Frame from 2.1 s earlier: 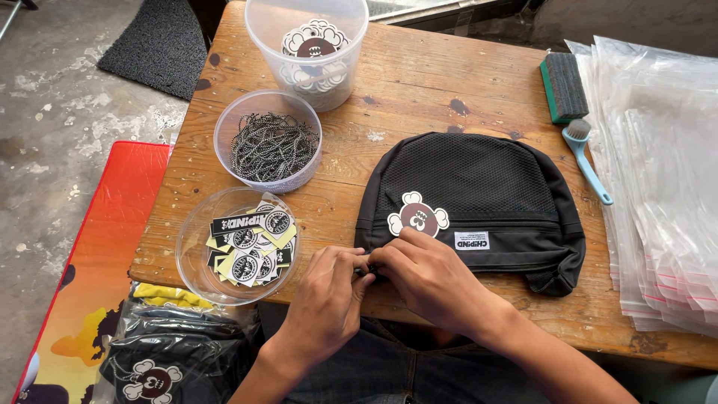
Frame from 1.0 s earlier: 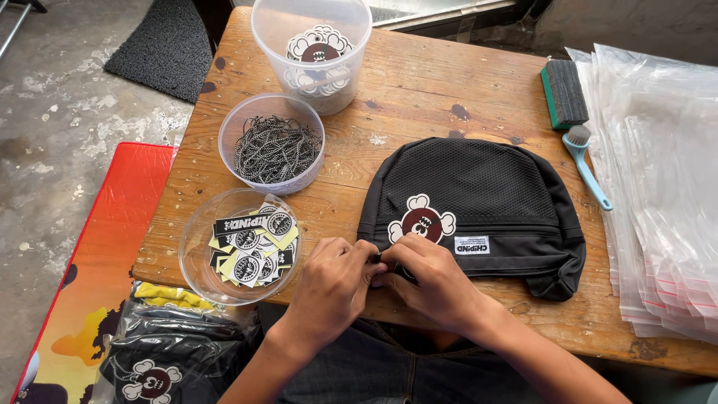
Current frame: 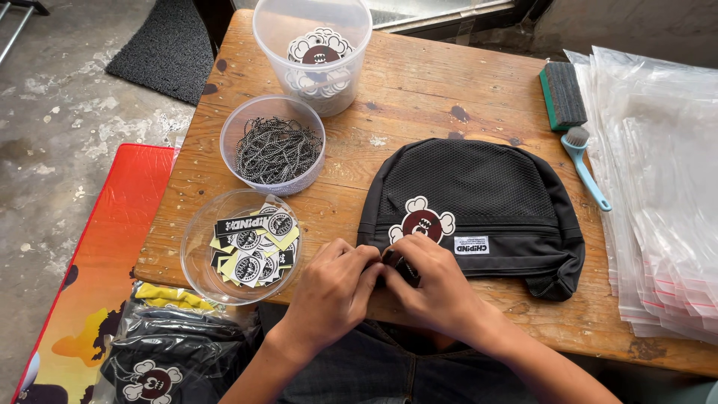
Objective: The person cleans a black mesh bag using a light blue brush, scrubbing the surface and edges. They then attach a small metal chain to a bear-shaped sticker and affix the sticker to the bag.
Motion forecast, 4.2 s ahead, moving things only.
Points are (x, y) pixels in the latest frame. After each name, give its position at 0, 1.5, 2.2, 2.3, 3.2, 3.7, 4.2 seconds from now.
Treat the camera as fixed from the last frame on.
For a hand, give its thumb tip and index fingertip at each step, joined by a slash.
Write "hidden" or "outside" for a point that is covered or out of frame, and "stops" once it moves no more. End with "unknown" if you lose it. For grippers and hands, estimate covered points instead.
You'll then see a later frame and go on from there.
brown and white bear-shaped sticker tag: (422, 226) (409, 230) (402, 235) stops
small metal ball chain: hidden (390, 274) (410, 272) (411, 272) (399, 263) (393, 258) (395, 255)
left hand: (380, 266)/(375, 266) (363, 278)/(365, 276) (374, 279)/(389, 277) (375, 276)/(385, 276) (390, 267)/(386, 267) (384, 258)/(391, 255) (389, 262)/(382, 249)
right hand: (385, 268)/(391, 263) (416, 292)/(396, 275) (426, 261)/(422, 263) (429, 258)/(420, 259) (416, 267)/(430, 270) (398, 254)/(399, 242) (399, 253)/(396, 245)

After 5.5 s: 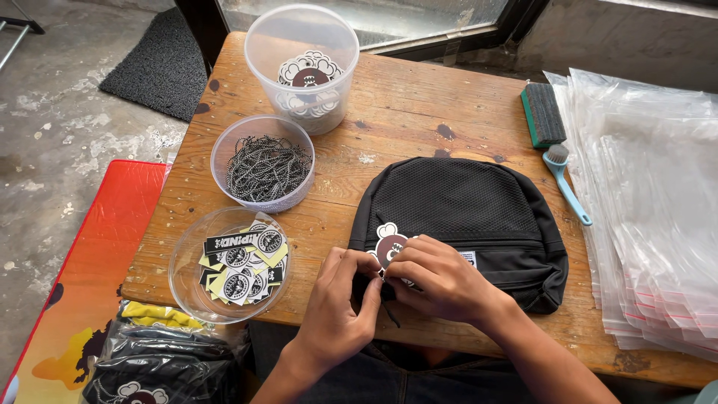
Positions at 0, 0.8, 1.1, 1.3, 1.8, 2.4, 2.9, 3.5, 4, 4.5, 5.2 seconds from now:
left hand: (376, 281)/(379, 274) (378, 278)/(380, 279) (376, 287)/(376, 291) (383, 280)/(382, 288) (385, 277)/(385, 277) (383, 276)/(382, 281) (380, 275)/(380, 280) (386, 276)/(382, 280) (382, 276)/(380, 276) (378, 272)/(374, 282) (382, 275)/(378, 284)

